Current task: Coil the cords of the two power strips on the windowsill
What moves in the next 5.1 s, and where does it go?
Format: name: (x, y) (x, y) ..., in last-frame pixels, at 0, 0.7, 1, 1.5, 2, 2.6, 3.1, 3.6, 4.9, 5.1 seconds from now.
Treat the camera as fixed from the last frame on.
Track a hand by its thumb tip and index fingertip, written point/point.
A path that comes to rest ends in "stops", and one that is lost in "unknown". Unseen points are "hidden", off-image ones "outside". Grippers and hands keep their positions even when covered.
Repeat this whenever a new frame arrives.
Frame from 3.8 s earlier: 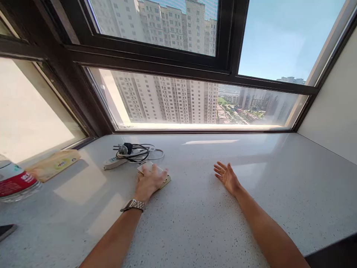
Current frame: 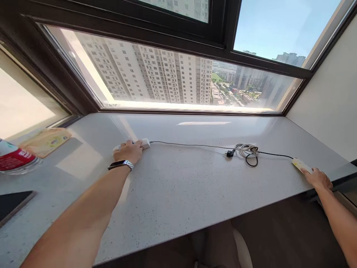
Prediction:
cream power strip with black cord: (304, 169) (305, 171) (293, 165) (289, 171) (291, 174) (287, 172) (286, 172) (286, 172) (273, 161) (276, 160)
white power strip with grey cord: (133, 147) (134, 147) (134, 147) (132, 153) (129, 157) (134, 155) (134, 155) (134, 155) (137, 150) (135, 150)
left hand: (143, 144)/(141, 141) (207, 169)/(203, 159) (203, 169)/(202, 158) (225, 174)/(222, 177) (223, 181)/(222, 182) (177, 198)/(175, 207) (148, 210)/(145, 224) (184, 201)/(181, 209) (205, 167)/(194, 166) (207, 160)/(194, 163)
right hand: (302, 167)/(309, 168) (247, 154)/(252, 149) (243, 173)/(241, 164) (245, 183)/(241, 176) (239, 186)/(242, 184) (239, 182)/(246, 185) (240, 179)/(246, 185) (239, 178)/(246, 184) (236, 176)/(242, 182) (241, 169)/(248, 176)

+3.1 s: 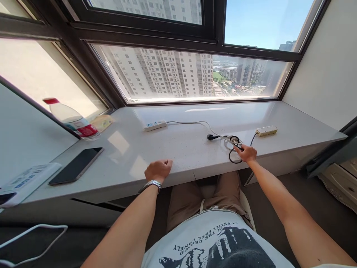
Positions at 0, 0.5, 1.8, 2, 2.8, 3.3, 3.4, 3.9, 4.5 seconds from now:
cream power strip with black cord: (267, 131) (267, 131) (256, 123) (259, 123) (259, 121) (262, 122) (263, 122) (286, 121) (269, 115)
white power strip with grey cord: (155, 125) (155, 125) (158, 121) (157, 120) (159, 116) (155, 120) (154, 120) (127, 124) (132, 117)
left hand: (168, 162)/(167, 171) (192, 159)/(191, 165) (207, 138)/(198, 137) (208, 132)/(198, 135) (228, 136)/(229, 135) (208, 136)/(201, 140) (203, 131)/(195, 137) (184, 124)/(179, 131) (205, 126)/(205, 129)
right hand: (235, 146)/(241, 152) (234, 145)/(240, 152) (231, 142)/(236, 148) (235, 138)/(241, 144) (230, 138)/(232, 141) (236, 143)/(242, 145) (242, 139)/(250, 144) (272, 131)/(278, 138) (231, 129)/(228, 122)

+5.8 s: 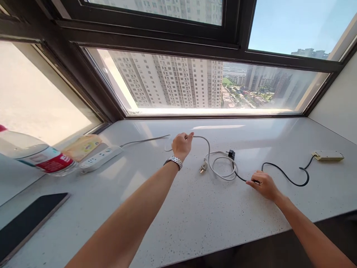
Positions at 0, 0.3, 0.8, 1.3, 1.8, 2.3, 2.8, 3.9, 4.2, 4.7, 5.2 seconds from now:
cream power strip with black cord: (329, 156) (328, 156) (328, 153) (329, 154) (314, 151) (283, 160) (291, 169) (285, 170) (283, 172) (288, 169) (285, 170)
left hand: (192, 133)/(189, 142) (165, 133)/(163, 140) (207, 162)/(208, 160) (201, 141)/(207, 146) (172, 142)/(173, 152) (223, 169)/(220, 177) (187, 149)/(194, 168) (232, 175)/(223, 186) (213, 160)/(216, 170) (216, 157)/(212, 167) (223, 165)/(220, 171)
right hand: (248, 180)/(256, 187) (287, 169)/(293, 178) (276, 170)/(276, 176) (226, 175)/(226, 181) (250, 159)/(252, 165) (234, 150)/(232, 162) (233, 160)/(232, 170) (229, 161)/(222, 155) (222, 166)/(219, 175) (239, 158)/(231, 163) (225, 168)/(221, 178)

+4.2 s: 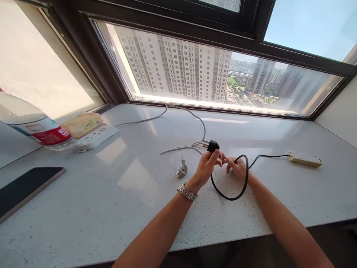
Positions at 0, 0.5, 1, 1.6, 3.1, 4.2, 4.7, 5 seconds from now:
cream power strip with black cord: (305, 159) (305, 159) (304, 160) (302, 159) (278, 161) (249, 159) (236, 159) (233, 163)
left hand: (218, 149)/(219, 161) (219, 149)/(214, 158) (226, 158)/(222, 163) (230, 166)/(227, 167) (183, 135)/(180, 143) (236, 176)/(237, 176) (223, 149)/(223, 153) (222, 153)/(221, 158)
right hand: (225, 159)/(221, 168) (243, 152)/(234, 156) (228, 160)/(223, 171) (229, 162)/(230, 174) (237, 155)/(247, 163) (249, 148)/(232, 155) (259, 158)/(236, 153) (238, 155)/(232, 165)

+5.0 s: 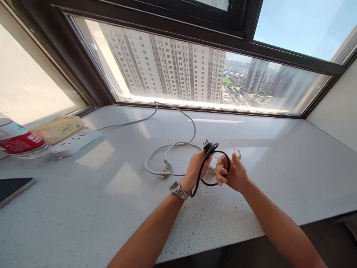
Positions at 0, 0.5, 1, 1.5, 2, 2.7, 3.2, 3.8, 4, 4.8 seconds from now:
left hand: (213, 155)/(212, 160) (205, 156)/(207, 154) (213, 154)/(211, 160) (209, 150)/(203, 158) (194, 141)/(203, 150) (182, 143)/(205, 152) (203, 144)/(206, 155) (215, 152)/(225, 182) (206, 153)/(212, 164) (204, 146)/(199, 150)
right hand: (227, 158)/(221, 168) (220, 173)/(215, 177) (239, 144)/(236, 158) (231, 152)/(225, 167) (233, 147)/(229, 158) (227, 158)/(225, 168) (219, 165)/(218, 173) (229, 148)/(226, 155) (225, 150)/(224, 157) (210, 168)/(212, 162)

